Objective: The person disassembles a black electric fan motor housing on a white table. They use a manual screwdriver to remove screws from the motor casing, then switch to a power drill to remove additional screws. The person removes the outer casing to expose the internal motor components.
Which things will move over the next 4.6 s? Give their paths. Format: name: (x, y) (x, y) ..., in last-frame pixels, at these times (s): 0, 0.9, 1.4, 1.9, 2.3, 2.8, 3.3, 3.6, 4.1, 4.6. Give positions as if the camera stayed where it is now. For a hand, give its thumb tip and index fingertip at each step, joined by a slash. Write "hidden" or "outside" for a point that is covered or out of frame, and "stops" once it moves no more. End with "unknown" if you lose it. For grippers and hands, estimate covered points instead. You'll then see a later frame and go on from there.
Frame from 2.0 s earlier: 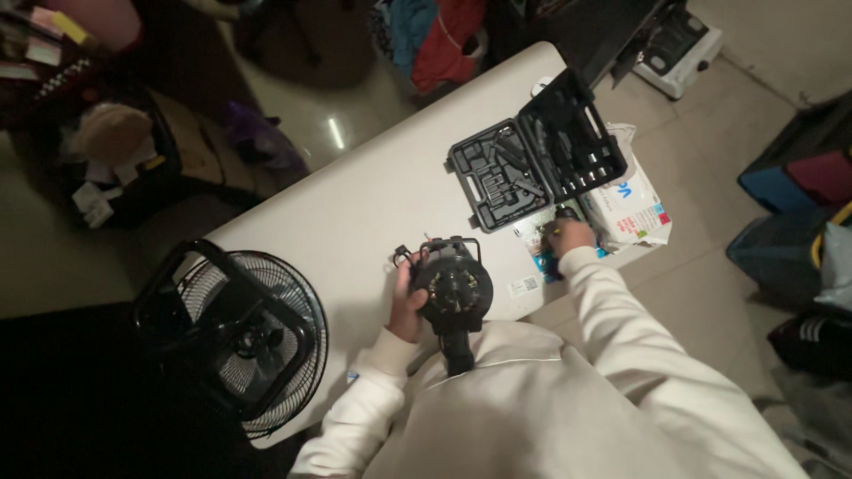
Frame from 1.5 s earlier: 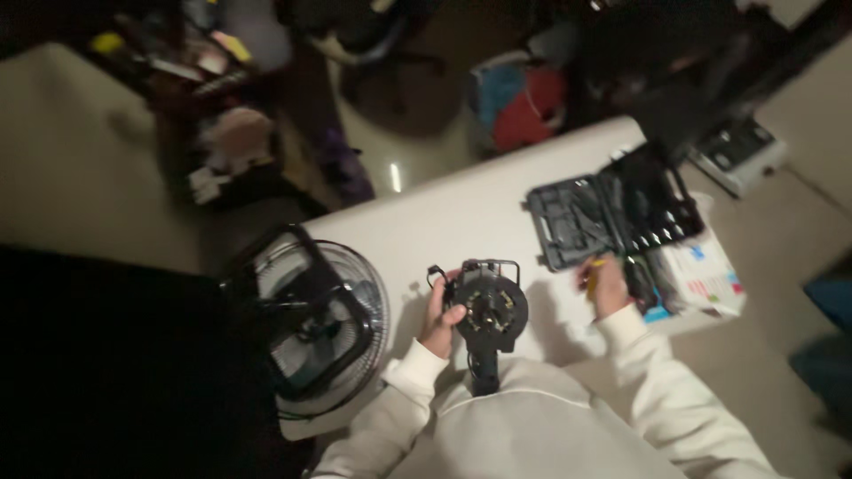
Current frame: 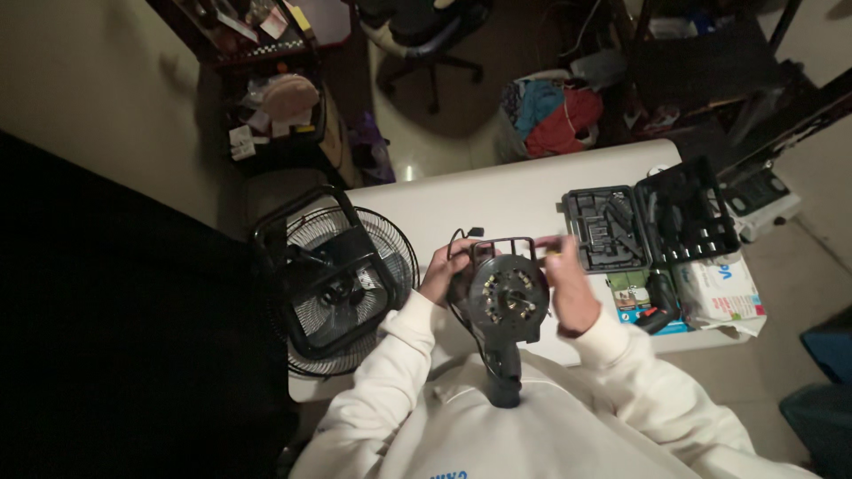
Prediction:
round black motor cover plate: (510, 291) (525, 294) (526, 294) (530, 292) (529, 287) (529, 290) (531, 287) (530, 288) (530, 286) (526, 278)
yellow-handled screwdriver: hidden (554, 314) (543, 307) (544, 304) (542, 298) (547, 304) (549, 305) (550, 306) (549, 298) (546, 299)
left hand: (465, 257)/(484, 244) (484, 258)/(500, 246) (489, 258)/(502, 246) (491, 257)/(502, 246) (490, 255)/(500, 248) (493, 257)/(502, 249) (492, 255)/(502, 247) (492, 255)/(502, 246) stops
right hand: (555, 254)/(539, 251) (551, 327)/(562, 311) (549, 324)/(559, 312) (549, 322)/(559, 302) (567, 322)/(550, 292) (555, 333)/(551, 296) (577, 338)/(560, 319) (575, 335)/(553, 312) (580, 316)/(551, 283) (551, 311)/(554, 294)

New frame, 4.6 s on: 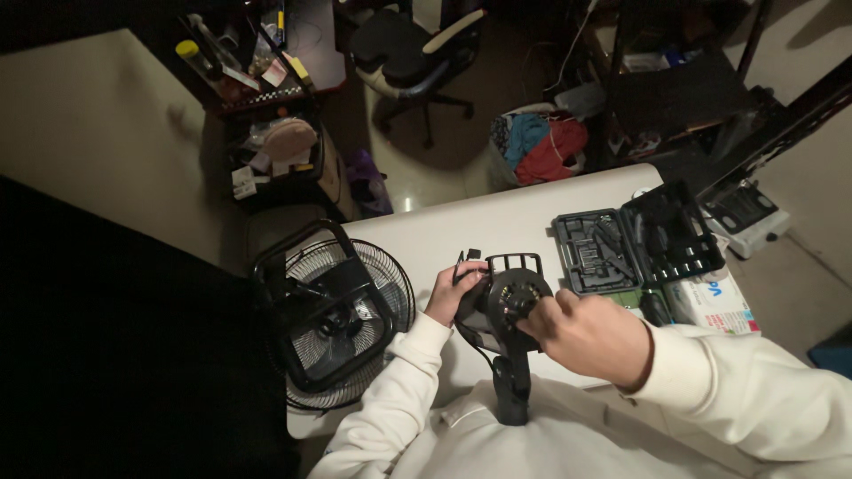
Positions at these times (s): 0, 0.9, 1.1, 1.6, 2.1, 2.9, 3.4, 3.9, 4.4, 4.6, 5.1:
black fan motor housing with cord: (505, 315) (498, 318) (498, 318) (495, 320) (496, 319) (494, 320) (496, 320) (499, 320) (502, 320) (516, 320) (546, 331)
round black motor cover plate: (518, 302) (511, 302) (510, 302) (514, 304) (514, 301) (514, 302) (517, 303) (517, 304) (519, 303) (529, 310) (555, 324)
yellow-handled screwdriver: (533, 319) (529, 322) (529, 323) (514, 316) (511, 329) (510, 338) (518, 339) (533, 334) (529, 341) (591, 292) (680, 297)
left hand: (478, 276)/(487, 269) (475, 277)/(485, 270) (475, 277)/(484, 271) (481, 280)/(491, 273) (480, 279)/(490, 272) (481, 279)/(492, 271) (484, 279)/(495, 272) (483, 279)/(496, 273) (486, 280)/(498, 274) (487, 278)/(498, 274) (528, 281)/(544, 279)
right hand: (540, 331)/(542, 315) (529, 333)/(519, 308) (521, 330)/(516, 313) (526, 329)/(519, 311) (522, 330)/(524, 311) (520, 336)/(518, 322) (527, 338)/(519, 318) (538, 336)/(526, 317) (538, 339)/(529, 316) (575, 297)/(582, 286) (660, 294)/(654, 288)

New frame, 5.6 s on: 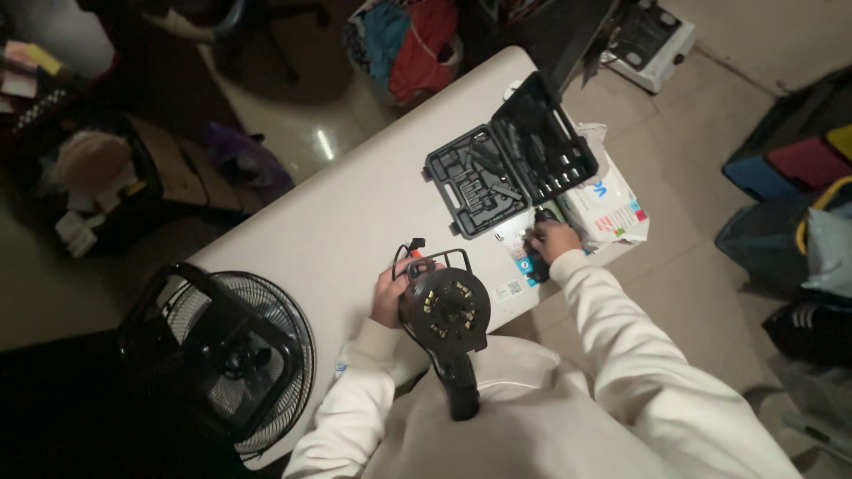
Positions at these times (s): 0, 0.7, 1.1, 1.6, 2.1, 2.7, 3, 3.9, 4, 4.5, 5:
black fan motor housing with cord: (442, 315) (435, 319) (427, 331) (421, 340) (397, 347) (357, 368) (323, 407) (334, 370) (336, 368) (351, 325) (377, 292)
round black motor cover plate: (446, 306) (439, 305) (434, 317) (408, 373) (452, 314) (324, 268) (293, 336) hidden hidden hidden hidden
yellow-handled screwdriver: (539, 234) (517, 229) (481, 259) (416, 313) (451, 238) (384, 267) (332, 308) (387, 389) (389, 392) hidden hidden
left hand: (405, 277)/(427, 260) (388, 287)/(408, 263) (381, 301)/(393, 283) (369, 312)/(382, 292) (345, 325)/(368, 302) (303, 359)/(324, 334) (275, 382)/(294, 368) (277, 358)/(293, 332) (282, 355)/(296, 329) (292, 322)/(304, 305) (315, 310)/(317, 292)
right hand: (529, 239)/(533, 227) (488, 228)/(487, 214) (438, 406)/(381, 302) (392, 331)/(379, 315) (419, 244)/(417, 251) (352, 247)/(350, 245) (300, 307)/(304, 302) (381, 430)/(368, 363) (382, 435)/(365, 376) (401, 388)/(392, 357) (428, 355)/(419, 328)

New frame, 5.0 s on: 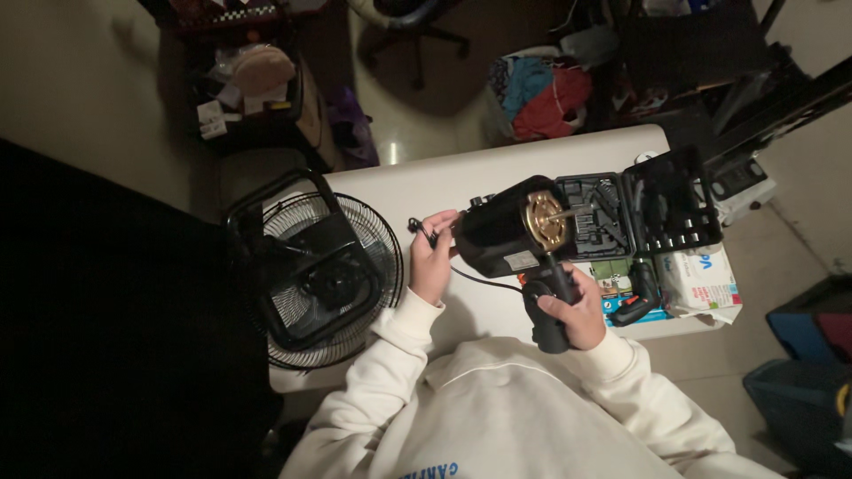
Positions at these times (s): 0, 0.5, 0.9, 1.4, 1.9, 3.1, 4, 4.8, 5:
black fan motor housing with cord: (514, 233) (530, 228) (540, 230) (516, 231) (481, 225) (472, 281) (503, 325) (514, 310) (512, 301)
small black control knob: (477, 202) (499, 191) (516, 192) (516, 178) (492, 174) hidden hidden hidden hidden
left hand: (446, 228)/(452, 215) (458, 276)/(472, 277) (456, 301)/(454, 302) (501, 251)/(498, 230) (432, 233)/(472, 230) (422, 258)/(476, 242) (485, 272)/(522, 276) (462, 291)/(504, 263) (510, 358)/(483, 269)
right hand: (541, 301)/(538, 277) (532, 295)/(539, 272) (531, 291)/(543, 275) (495, 296)/(523, 280) (541, 279)/(560, 244) (499, 336)/(516, 287) (500, 324)/(527, 318) (525, 292)/(543, 294) (522, 267)/(535, 273)

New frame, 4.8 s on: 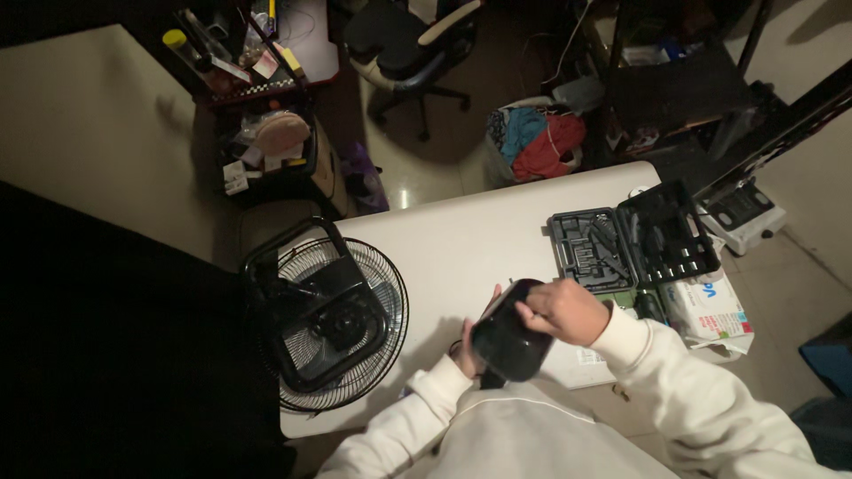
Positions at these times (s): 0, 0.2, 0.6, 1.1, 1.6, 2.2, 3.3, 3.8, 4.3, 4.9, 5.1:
black fan motor housing with cord: (513, 333) (509, 323) (517, 329) (523, 372) (526, 377) (532, 377) (526, 381) (519, 385) (523, 381) (524, 371) (522, 370)
small black control knob: hidden hidden hidden (530, 328) (548, 334) (552, 337) (544, 345) (542, 342) (548, 339) (537, 331) (536, 328)
left hand: (462, 317)/(502, 289) (512, 380)/(482, 295) (495, 364)/(491, 297) (473, 373)/(507, 332) (477, 367)/(504, 341) (482, 368)/(517, 338) (478, 377)/(506, 340) (483, 385)/(505, 346) (486, 381)/(515, 339) (487, 359)/(530, 333) (474, 351)/(521, 330)
right hand: (520, 313)/(538, 314) (515, 288)/(528, 294) (510, 287)/(528, 294) (541, 355)/(532, 318) (555, 359)/(546, 325) (565, 363)/(548, 333) (559, 366)/(544, 331) (550, 362)/(545, 335) (550, 349)/(559, 335) (551, 356)/(535, 319) (546, 350)/(532, 315)

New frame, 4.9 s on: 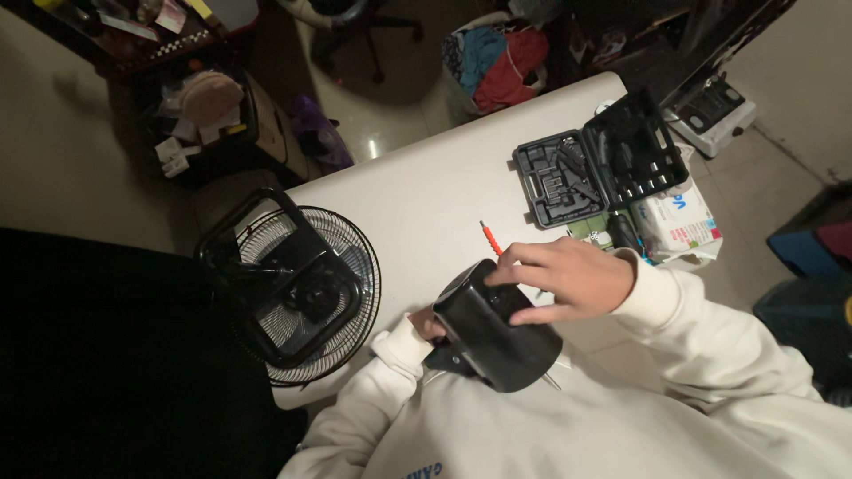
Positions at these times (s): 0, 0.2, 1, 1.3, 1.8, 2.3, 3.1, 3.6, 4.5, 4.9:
black fan motor housing with cord: (497, 329) (495, 327) (500, 323) (500, 322) (483, 304) (432, 304) (394, 313) (419, 298) (421, 259) (421, 251)
yellow-handled screwdriver: hidden hidden (547, 257) (556, 240) (535, 253) (470, 247) (458, 253) (450, 257) (492, 271) (497, 267)
small black control knob: (498, 295) (498, 292) (533, 253) (535, 238) (517, 238) (452, 225) (332, 263) hidden hidden hidden
left hand: (457, 324)/(501, 288) (443, 318)/(493, 287) (483, 304)/(493, 262) (477, 305)/(495, 259) (442, 283)/(468, 279) (382, 302)/(413, 280) (351, 319)/(390, 276) (363, 303)/(406, 266) (373, 267)/(407, 241) (382, 254)/(410, 231)
right hand: (514, 319)/(496, 283) (510, 312)/(493, 278) (532, 265)/(522, 256) (527, 253)/(511, 240) (513, 251)/(494, 235) (447, 225)/(440, 222) (335, 276)/(325, 259) (430, 242)/(422, 246) (490, 270)/(485, 251) (601, 214)/(633, 218)

